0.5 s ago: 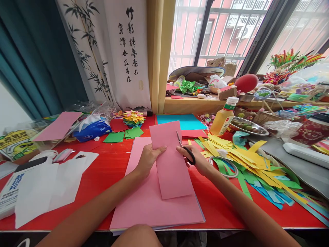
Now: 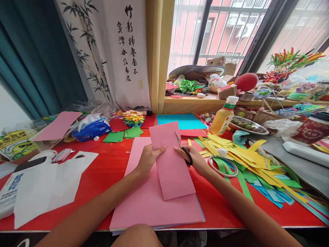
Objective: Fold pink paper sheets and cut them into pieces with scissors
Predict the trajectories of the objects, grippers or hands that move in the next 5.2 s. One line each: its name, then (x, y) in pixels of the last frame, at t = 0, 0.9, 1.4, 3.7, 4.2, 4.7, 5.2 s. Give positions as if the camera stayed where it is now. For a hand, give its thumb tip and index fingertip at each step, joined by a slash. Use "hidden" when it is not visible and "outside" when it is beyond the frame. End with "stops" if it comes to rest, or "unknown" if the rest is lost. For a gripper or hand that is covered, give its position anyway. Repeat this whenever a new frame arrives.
black-handled scissors: (184, 150) (186, 150) (187, 150) (163, 177) stops
folded pink paper sheet: (171, 160) (172, 165) (174, 168) (141, 153) stops
thin pink paper strip: hidden hidden hidden (200, 140) (215, 144) (238, 151) (238, 151)
left hand: (168, 147)/(170, 143) (171, 149)/(174, 147) (175, 153)/(176, 155) (145, 140)/(146, 139) unknown
right hand: (176, 150)/(184, 158) (177, 148)/(184, 157) (178, 146)/(185, 156) (220, 143)/(216, 143) (203, 146)/(197, 145) (187, 148)/(186, 151) (185, 148)/(184, 150)

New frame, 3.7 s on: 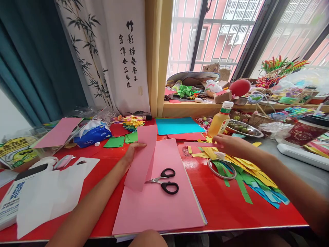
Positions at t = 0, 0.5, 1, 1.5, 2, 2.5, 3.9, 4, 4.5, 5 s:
folded pink paper sheet: (142, 158) (143, 158) (144, 159) (143, 159) (143, 159) (144, 159) (138, 144) (136, 142) (146, 154) (147, 155)
thin pink paper strip: (199, 144) (214, 148) (236, 155) stops
right hand: (218, 147)/(215, 146) (203, 150)/(196, 148) (186, 152)/(186, 154) (185, 152)/(184, 154) (221, 142)/(224, 148) (190, 166)/(185, 161) (167, 168)/(165, 166) (169, 179)/(169, 173) (182, 160)/(182, 162) (179, 177)/(175, 182)

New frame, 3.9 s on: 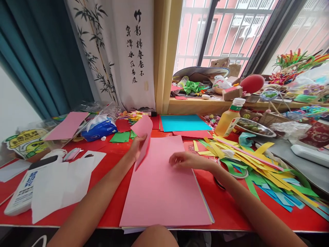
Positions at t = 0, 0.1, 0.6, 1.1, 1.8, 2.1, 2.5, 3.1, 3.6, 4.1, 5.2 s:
folded pink paper sheet: (143, 139) (142, 137) (152, 150) (153, 151) (152, 151) (152, 151) (153, 151) (163, 153) (171, 162) (172, 166) (173, 170)
left hand: (149, 135)/(149, 137) (149, 135)/(149, 137) (155, 140)/(155, 139) (156, 142)/(156, 140) (155, 141)/(153, 140) (155, 141)/(155, 139) (156, 141)/(156, 140) (160, 142)/(159, 143) (159, 139)/(159, 135) (159, 141)/(162, 136) (160, 143)/(164, 137)
right hand: (173, 164)/(170, 163) (175, 176)/(175, 170) (188, 157)/(187, 159) (185, 174)/(181, 178) (178, 187)/(173, 194) (187, 149)/(182, 149) (190, 146)/(186, 144) (183, 142)/(176, 145) (176, 152)/(172, 153) (179, 149)/(173, 146) (180, 147)/(176, 147)

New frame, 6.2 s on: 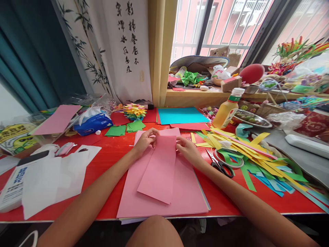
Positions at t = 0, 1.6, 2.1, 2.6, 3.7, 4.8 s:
folded pink paper sheet: (160, 167) (169, 170) (173, 172) (185, 125) (171, 134) (181, 181)
left hand: (157, 139)/(160, 136) (161, 137)/(163, 135) (161, 142)/(161, 139) (171, 145)/(171, 134) (155, 129)/(164, 130) (164, 146)/(169, 143)
right hand: (176, 145)/(170, 142) (180, 145)/(177, 145) (182, 143)/(179, 143) (190, 133)/(188, 129) unknown

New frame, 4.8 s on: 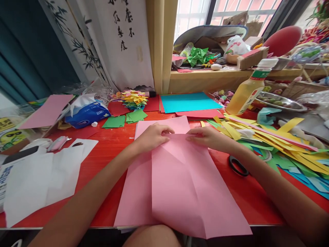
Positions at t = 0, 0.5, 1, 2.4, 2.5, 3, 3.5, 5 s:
folded pink paper sheet: (193, 180) (192, 184) (193, 185) (193, 180) (194, 181) (195, 179) (197, 179) (197, 187)
left hand: (169, 137)/(176, 134) (177, 136)/(180, 140) (180, 136)/(182, 139) (176, 134)/(178, 138) (174, 133)/(176, 138) (167, 133)/(168, 136) (169, 136)/(170, 138) (177, 142)/(177, 141)
right hand: (189, 138)/(186, 142) (185, 137)/(180, 140) (185, 136)/(181, 140) (187, 132)/(184, 137) (187, 132)/(184, 137) (186, 133)/(184, 137) (185, 134)/(183, 139) (183, 138)/(179, 142)

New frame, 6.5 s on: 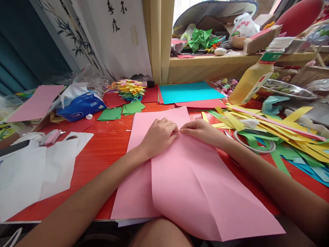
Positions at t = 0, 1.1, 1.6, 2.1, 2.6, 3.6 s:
folded pink paper sheet: (199, 183) (199, 181) (198, 180) (199, 174) (198, 166) (177, 142)
left hand: (178, 134)/(177, 136) (178, 138)/(177, 137) (177, 136)/(177, 137) (164, 120)/(163, 123) (158, 122)/(155, 125) unknown
right hand: (183, 131)/(181, 138) (183, 130)/(181, 137) (184, 130)/(181, 136) (186, 127)/(183, 132) (191, 122)/(187, 128) (171, 122)/(166, 117)

